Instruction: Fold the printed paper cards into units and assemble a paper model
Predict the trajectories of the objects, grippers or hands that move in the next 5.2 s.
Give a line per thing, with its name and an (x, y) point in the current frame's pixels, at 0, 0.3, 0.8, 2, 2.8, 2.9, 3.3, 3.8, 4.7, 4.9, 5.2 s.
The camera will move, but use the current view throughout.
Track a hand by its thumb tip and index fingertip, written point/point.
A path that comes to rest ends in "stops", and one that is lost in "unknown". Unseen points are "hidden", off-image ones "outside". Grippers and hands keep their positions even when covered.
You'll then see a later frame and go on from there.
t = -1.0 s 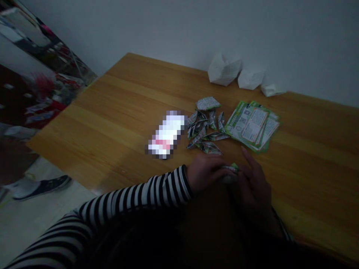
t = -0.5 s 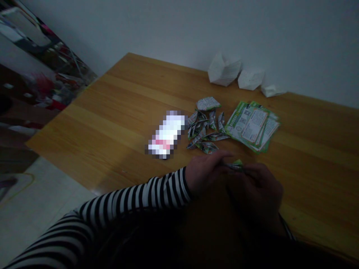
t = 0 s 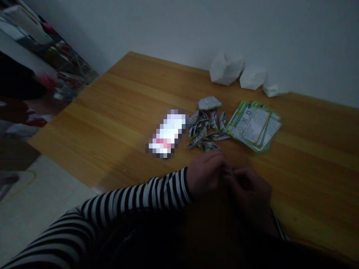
folded green-and-white printed paper unit: (229, 173) (230, 172) (233, 165) (240, 171) (239, 166) (239, 167) (238, 168) (238, 165) (241, 171) (241, 171) (239, 164)
left hand: (223, 169)/(228, 173) (230, 169)/(229, 167) (232, 168)/(229, 165) (239, 178)/(237, 162) (236, 175)/(235, 167) (236, 176)/(236, 169) (235, 175)/(238, 163) (237, 181)/(239, 161) (233, 176)/(238, 172) (232, 174)/(237, 174) (237, 169)/(235, 167)
right hand: (225, 174)/(227, 175) (233, 172)/(231, 185) (232, 169)/(238, 157) (245, 167)/(247, 156) (239, 177)/(239, 164) (238, 178)/(238, 162) (237, 174)/(236, 160) (238, 175)/(239, 160) (248, 177)/(247, 176) (250, 178)/(247, 177) (245, 169)/(243, 172)

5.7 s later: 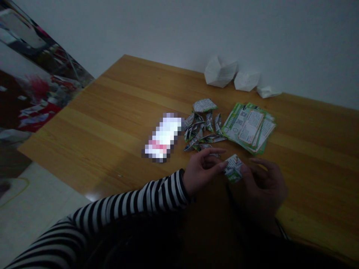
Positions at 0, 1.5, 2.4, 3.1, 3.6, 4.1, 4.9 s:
folded green-and-white printed paper unit: (233, 168) (227, 171) (220, 171) (234, 164) (232, 163) (228, 168) (236, 164)
left hand: (233, 166)/(228, 153) (234, 172)/(228, 148) (230, 165)/(223, 152) (232, 172)/(230, 170) (232, 165)/(215, 159) (230, 163)/(229, 159) (233, 175)/(240, 165)
right hand: (240, 166)/(250, 161) (228, 170)/(232, 153) (229, 179)/(222, 172) (240, 173)/(239, 175) (236, 167)/(246, 167) (227, 172)/(230, 162) (233, 166)/(230, 156)

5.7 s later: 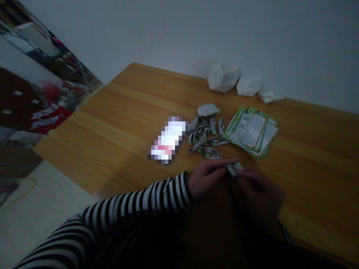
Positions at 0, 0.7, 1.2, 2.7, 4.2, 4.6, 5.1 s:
folded green-and-white printed paper unit: (234, 169) (227, 172) (230, 170) (227, 167) (228, 177) (231, 182) (232, 181)
left hand: (231, 169)/(240, 164) (229, 177)/(232, 173) (230, 171)/(234, 172) (220, 156)/(223, 163) (219, 180)/(218, 180) (222, 185)/(221, 185) (223, 185)/(223, 186)
right hand: (237, 177)/(236, 175) (231, 173)/(227, 171) (233, 174)/(231, 169) (233, 173)/(235, 170) (239, 185)/(233, 186) (242, 189)/(234, 189) (242, 184)/(234, 184)

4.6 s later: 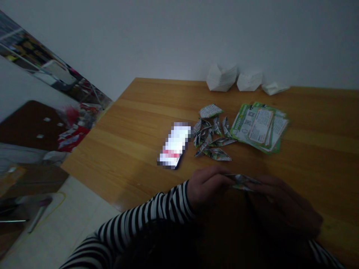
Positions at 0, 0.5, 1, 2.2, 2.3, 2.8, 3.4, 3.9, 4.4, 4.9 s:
folded green-and-white printed paper unit: (242, 182) (243, 180) (240, 176) (241, 165) (241, 165) (243, 159) (230, 180) (246, 170) (241, 171) (242, 177)
folded printed paper unit: (220, 155) (220, 155) (220, 155) (220, 155) (220, 155) (220, 160) (224, 161) (225, 169) (227, 170) (236, 179)
left hand: (233, 186)/(232, 186) (234, 186)/(234, 187) (234, 173)/(221, 168) (219, 158)/(219, 152) (218, 158)/(218, 156) (220, 164)/(224, 152) (231, 161)/(233, 151) (232, 166)/(236, 156) (233, 168)/(235, 153) (245, 187)/(251, 166)
right hand: (256, 189)/(246, 189) (255, 183)/(246, 183) (240, 176)/(243, 174) (253, 166)/(250, 161) (253, 168)/(249, 161) (248, 168)/(247, 164) (234, 181)/(234, 185) (245, 171)/(243, 170) (239, 175)/(237, 176) (238, 188)/(240, 199)

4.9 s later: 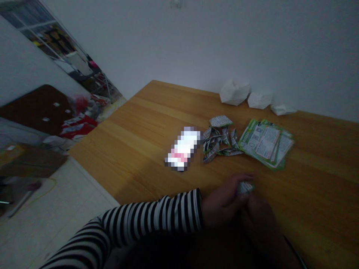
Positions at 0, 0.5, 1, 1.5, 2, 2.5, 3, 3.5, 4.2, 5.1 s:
folded green-and-white printed paper unit: (246, 188) (254, 185) (252, 187) (245, 190) (246, 186) (248, 186) (247, 187) (248, 186) (250, 188) (256, 186)
folded printed paper unit: (242, 188) (249, 182) (249, 184) (242, 186) (243, 183) (245, 183) (244, 184) (245, 183) (247, 185) (252, 184)
folded paper unit with orange print: (212, 153) (212, 152) (225, 156) (246, 172) (245, 171) (246, 171) (244, 173) (246, 174) (249, 177) (256, 180)
folded paper unit with green tip: (232, 152) (232, 152) (235, 155) (237, 161) (237, 161) (237, 161) (237, 161) (237, 161) (237, 161) (234, 160)
left hand: (250, 197)/(255, 178) (211, 150)/(205, 152) (223, 170)/(223, 171) (235, 198)/(244, 161) (236, 177)/(244, 166) (240, 184)/(245, 171) (235, 182)/(240, 167) (237, 184)/(242, 168) (238, 185)/(246, 173) (232, 177)/(231, 171)
right hand: (240, 199)/(240, 210) (249, 189)/(253, 204) (246, 190)/(247, 198) (239, 191)/(235, 192) (241, 189)/(237, 193) (242, 190)/(238, 191) (241, 192)/(238, 197) (242, 191)/(239, 196) (241, 190)/(240, 200) (253, 186)/(249, 183)

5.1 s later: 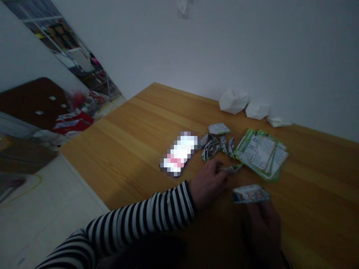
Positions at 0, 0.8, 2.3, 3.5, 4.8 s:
folded green-and-white printed paper unit: (252, 198) (245, 202) (228, 221) hidden (234, 206)
folded printed paper unit: (248, 196) (241, 199) (225, 218) hidden (232, 204)
folded paper unit with orange print: (251, 191) (244, 194) (229, 215) hidden (237, 199)
folded paper unit with green tip: (231, 170) (220, 193) (220, 181) (220, 177) (227, 184)
left hand: (228, 187)/(227, 180) (232, 177)/(231, 165) (219, 172)/(219, 166) (225, 167)/(231, 165) (230, 173)/(243, 174)
right hand: (248, 197)/(244, 194) (239, 201)/(234, 201) (224, 228)/(218, 206) unknown

